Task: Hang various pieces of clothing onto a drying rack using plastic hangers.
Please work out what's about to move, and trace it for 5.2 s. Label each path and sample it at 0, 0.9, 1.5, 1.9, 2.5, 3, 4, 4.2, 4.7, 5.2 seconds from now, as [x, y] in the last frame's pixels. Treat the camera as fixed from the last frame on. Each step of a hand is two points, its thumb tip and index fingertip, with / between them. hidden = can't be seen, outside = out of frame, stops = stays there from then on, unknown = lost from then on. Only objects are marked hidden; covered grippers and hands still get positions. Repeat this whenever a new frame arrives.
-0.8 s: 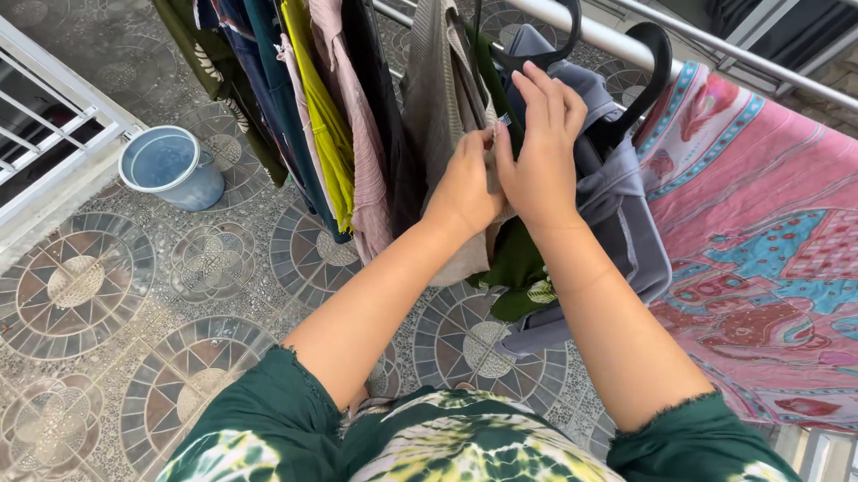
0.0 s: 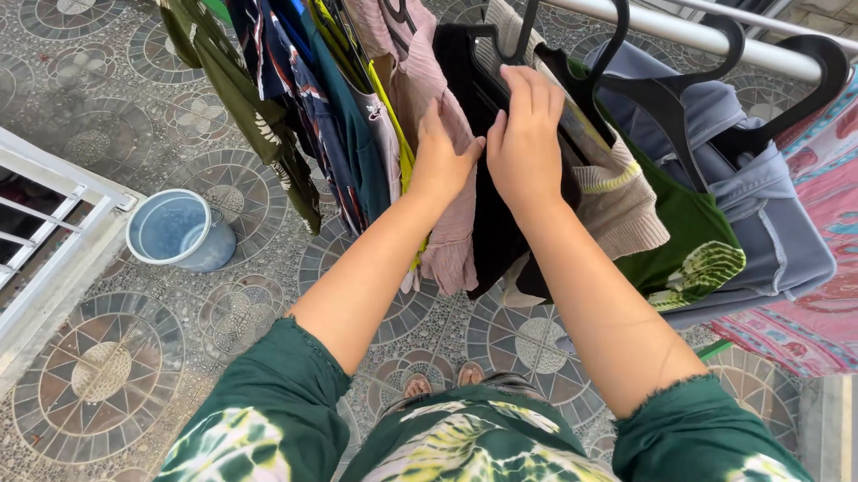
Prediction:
beige knit vest: [610, 187] [626, 199] stops
black top: [489, 187] [566, 197] stops
pink ribbed collared shirt: [440, 154] [460, 135] [510, 160] stops
lime yellow top: [395, 141] [402, 156] [452, 187] [464, 167] stops
pale pink top: [382, 154] [392, 178] [415, 182] [429, 182] stops
dark teal top on blue hanger: [351, 134] [351, 134] [376, 136] [367, 123] [382, 123] stops
navy striped shirt: [298, 94] [298, 94] [298, 94] [281, 72] [268, 73] [229, 48] [278, 61] stops
olive patterned garment: [248, 100] [248, 100] [248, 100] [248, 100] [201, 48] [168, 24] [202, 25] stops
left hand: [480, 138]/[445, 102] [401, 130]/[374, 95] [368, 99]/[343, 50] [310, 85]/[296, 40] [231, 40]/outside [208, 49]/[172, 4] [314, 132]/[260, 74] [326, 146]/[281, 89] [334, 147]/[293, 85] [352, 138]/[327, 71]
right hand: [515, 123]/[521, 78] [404, 110]/[405, 84] [421, 110]/[423, 83] [383, 112]/[371, 64] [307, 92]/[285, 36] [283, 95]/[258, 24] [600, 261]/[679, 226] [618, 268]/[700, 225] [645, 260]/[732, 215] [636, 252]/[712, 208]

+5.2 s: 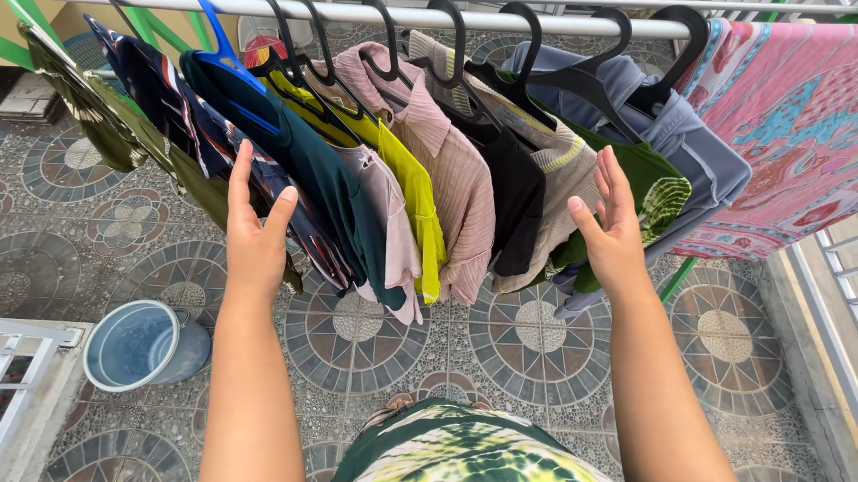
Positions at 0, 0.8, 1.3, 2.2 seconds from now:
left hand: [295, 193]/[249, 142] [305, 201]/[273, 150] [300, 202]/[268, 154] [301, 205]/[272, 158]
right hand: [569, 203]/[610, 148] [564, 208]/[593, 155] stops

